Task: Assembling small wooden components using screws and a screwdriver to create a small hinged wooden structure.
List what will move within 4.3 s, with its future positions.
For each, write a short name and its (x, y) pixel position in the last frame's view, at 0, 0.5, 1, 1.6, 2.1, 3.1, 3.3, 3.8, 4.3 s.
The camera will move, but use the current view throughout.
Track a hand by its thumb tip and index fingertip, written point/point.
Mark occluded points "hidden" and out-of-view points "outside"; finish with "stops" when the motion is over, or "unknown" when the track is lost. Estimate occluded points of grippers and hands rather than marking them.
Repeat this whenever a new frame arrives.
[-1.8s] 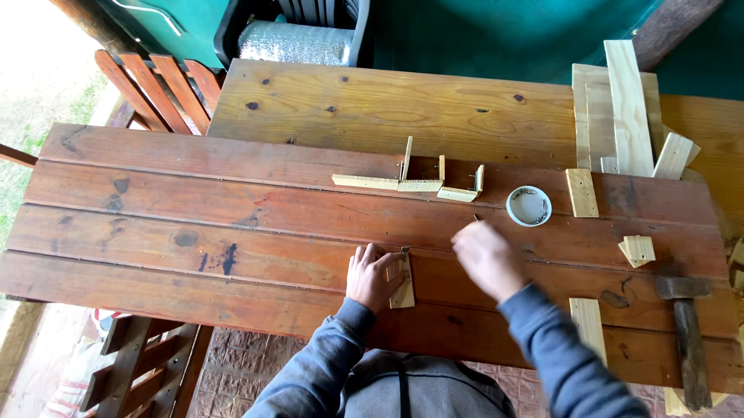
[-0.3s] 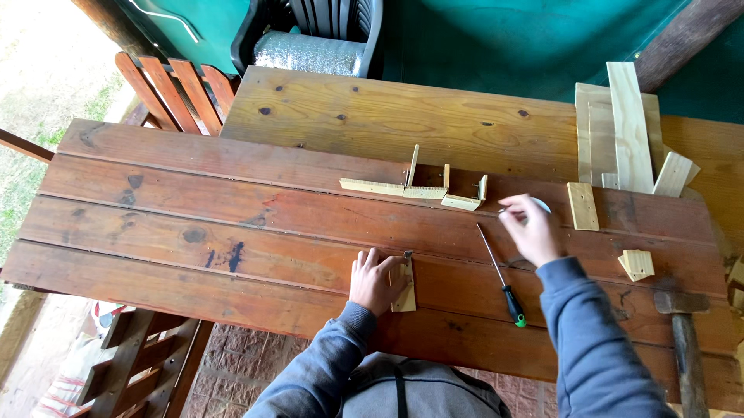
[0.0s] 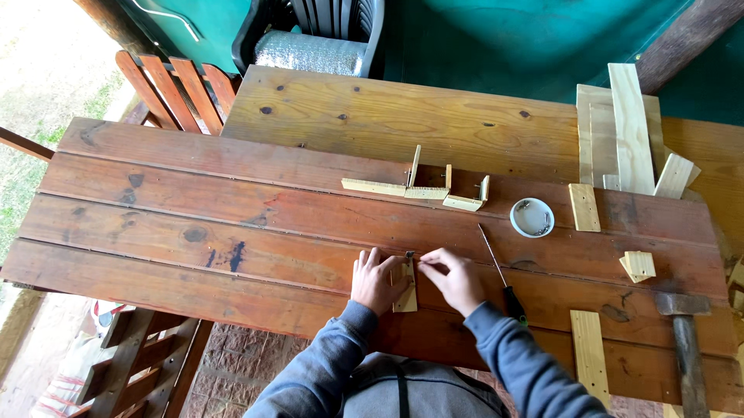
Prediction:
screwdriver with green and black handle: (506, 284) (506, 284) (506, 284) (506, 284) (506, 284) (517, 257) (471, 252) (441, 249) (425, 254)
right hand: (423, 263)/(422, 257) (411, 266)/(412, 271) (411, 265)/(413, 271) (413, 266)/(414, 271) (415, 267)/(413, 271) (512, 270)/(523, 251) (480, 259)/(498, 228) (452, 255)/(456, 226) (433, 259)/(428, 230)

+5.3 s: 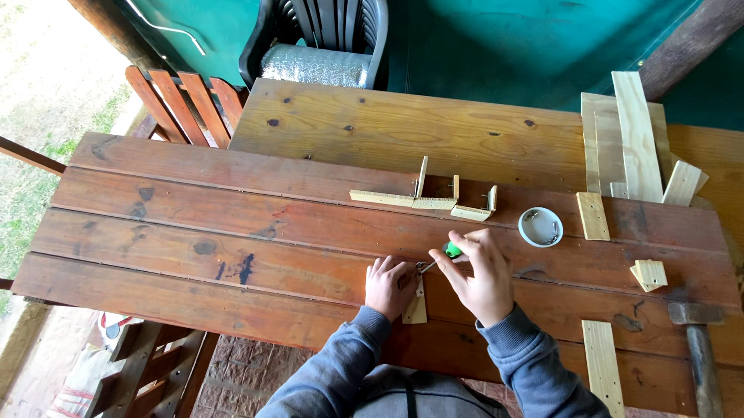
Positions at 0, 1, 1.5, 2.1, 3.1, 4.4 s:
screwdriver with green and black handle: (442, 257) (438, 258) (429, 256) (441, 251) (432, 252) (496, 285)
right hand: (435, 255)/(449, 233) (453, 254)/(440, 241) (432, 261)/(424, 244) (449, 248)/(450, 227) (431, 252)/(433, 236) (544, 259)/(546, 260)

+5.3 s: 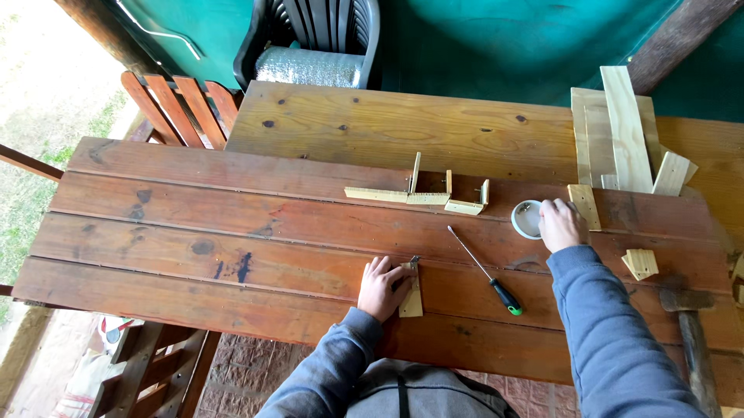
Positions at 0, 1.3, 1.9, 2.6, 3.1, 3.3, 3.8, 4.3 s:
screwdriver with green and black handle: (489, 278) (489, 278) (489, 278) (489, 278) (493, 280) (501, 263) (444, 275) (442, 274)
right hand: (543, 216)/(546, 216) (434, 273)/(428, 270) (421, 285)/(417, 285) (421, 287)/(421, 287) (496, 295)/(502, 274) (507, 280)/(512, 259) (452, 283)/(457, 252) (447, 283)/(456, 255)

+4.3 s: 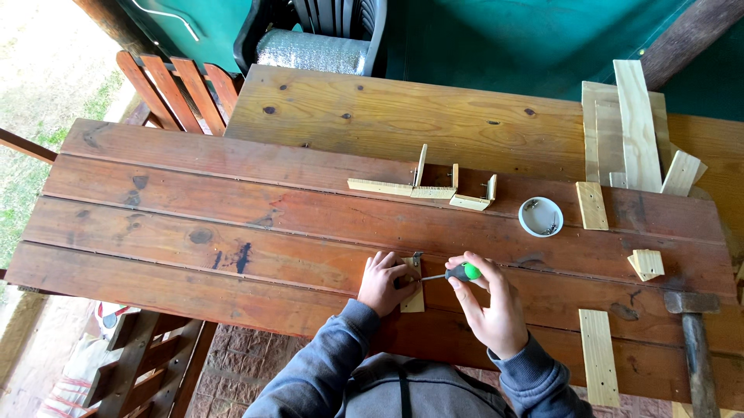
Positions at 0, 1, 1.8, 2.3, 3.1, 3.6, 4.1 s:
screwdriver with green and black handle: (451, 274) (441, 275) (429, 279) (440, 274) (449, 275) (437, 280) (430, 276)
right hand: (455, 283)/(466, 255) (444, 282)/(455, 266) (435, 294)/(435, 279) (436, 283)/(456, 268) (439, 276)/(466, 264) (445, 291)/(439, 269) (425, 290)/(430, 269)

